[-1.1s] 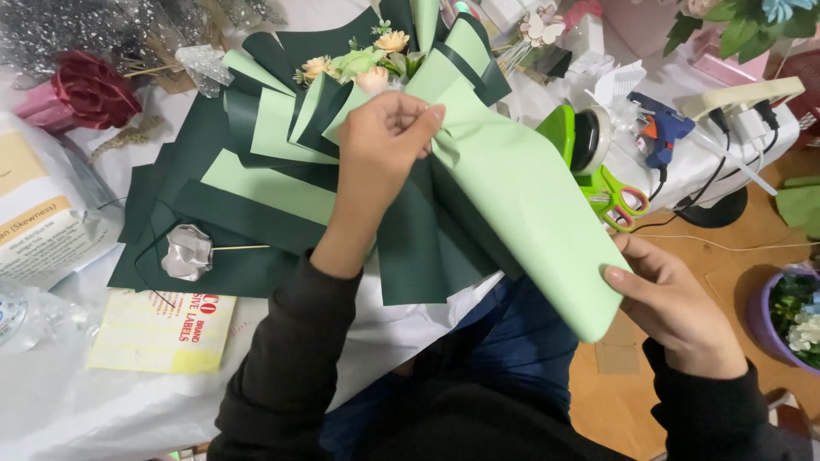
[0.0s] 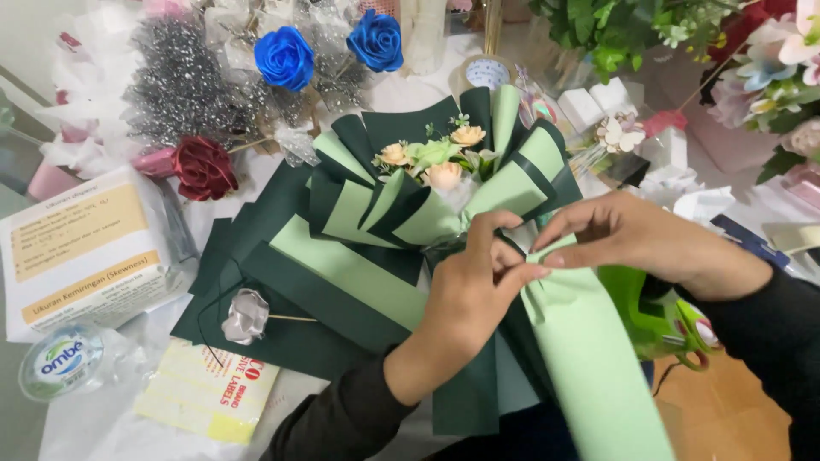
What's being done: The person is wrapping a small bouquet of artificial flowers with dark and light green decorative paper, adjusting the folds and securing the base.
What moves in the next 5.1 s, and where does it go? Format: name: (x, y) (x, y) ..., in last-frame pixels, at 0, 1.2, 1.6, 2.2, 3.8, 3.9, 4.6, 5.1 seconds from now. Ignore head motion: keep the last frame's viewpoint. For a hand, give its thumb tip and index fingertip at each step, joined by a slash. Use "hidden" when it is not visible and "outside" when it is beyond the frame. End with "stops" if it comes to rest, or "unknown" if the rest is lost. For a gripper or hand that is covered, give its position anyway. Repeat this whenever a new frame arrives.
folded light green wrapping paper: (589, 365) (574, 287) (568, 288) (564, 288) (573, 307) (580, 312) (568, 318) (563, 321)
left hand: (541, 272)/(524, 249) (491, 276)/(467, 227) (483, 274)/(466, 228) (484, 285)/(463, 221) (500, 309)/(475, 231) (501, 311)/(476, 234) (517, 273)/(485, 242) (511, 249)/(485, 243)
right hand: (549, 260)/(532, 257) (467, 229)/(468, 232) (468, 230)/(471, 230) (470, 234)/(473, 199) (699, 345)/(639, 328) (706, 343)/(658, 347) (592, 403)/(591, 413) (581, 403)/(578, 400)

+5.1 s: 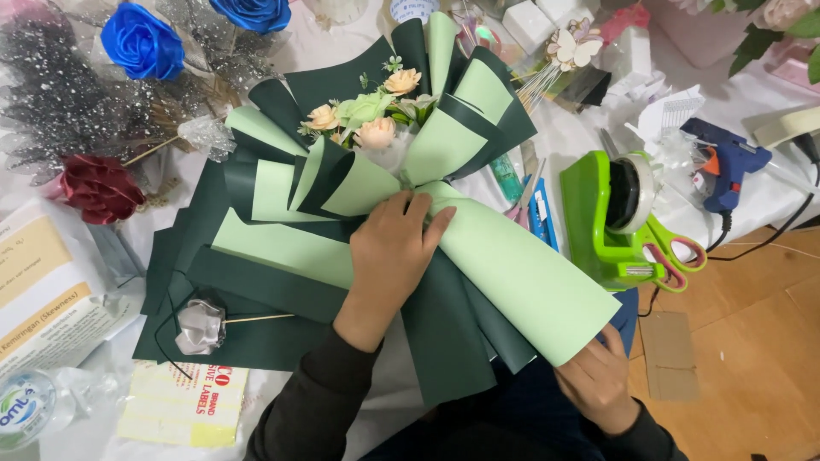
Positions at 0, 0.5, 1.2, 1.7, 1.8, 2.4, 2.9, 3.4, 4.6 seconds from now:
folded light green wrapping paper: (521, 273) (518, 262) (515, 270) (517, 268) (516, 266) (512, 294) (515, 363) outside (588, 450)
left hand: (451, 209)/(423, 207) (457, 225)/(420, 188) (458, 239)/(423, 195) (461, 242)/(413, 187) (461, 243)/(412, 187) (458, 252)/(418, 202) (427, 298)/(419, 247) (557, 431)/(564, 415) (548, 399)/(549, 401)
right hand: (554, 349)/(551, 347) (550, 340)/(546, 342) (563, 252)/(549, 212) (451, 204)/(468, 214) (446, 200)/(462, 216) (475, 232)/(485, 213) (535, 311)/(539, 305) (628, 447)/(628, 351) (596, 391)/(590, 382)

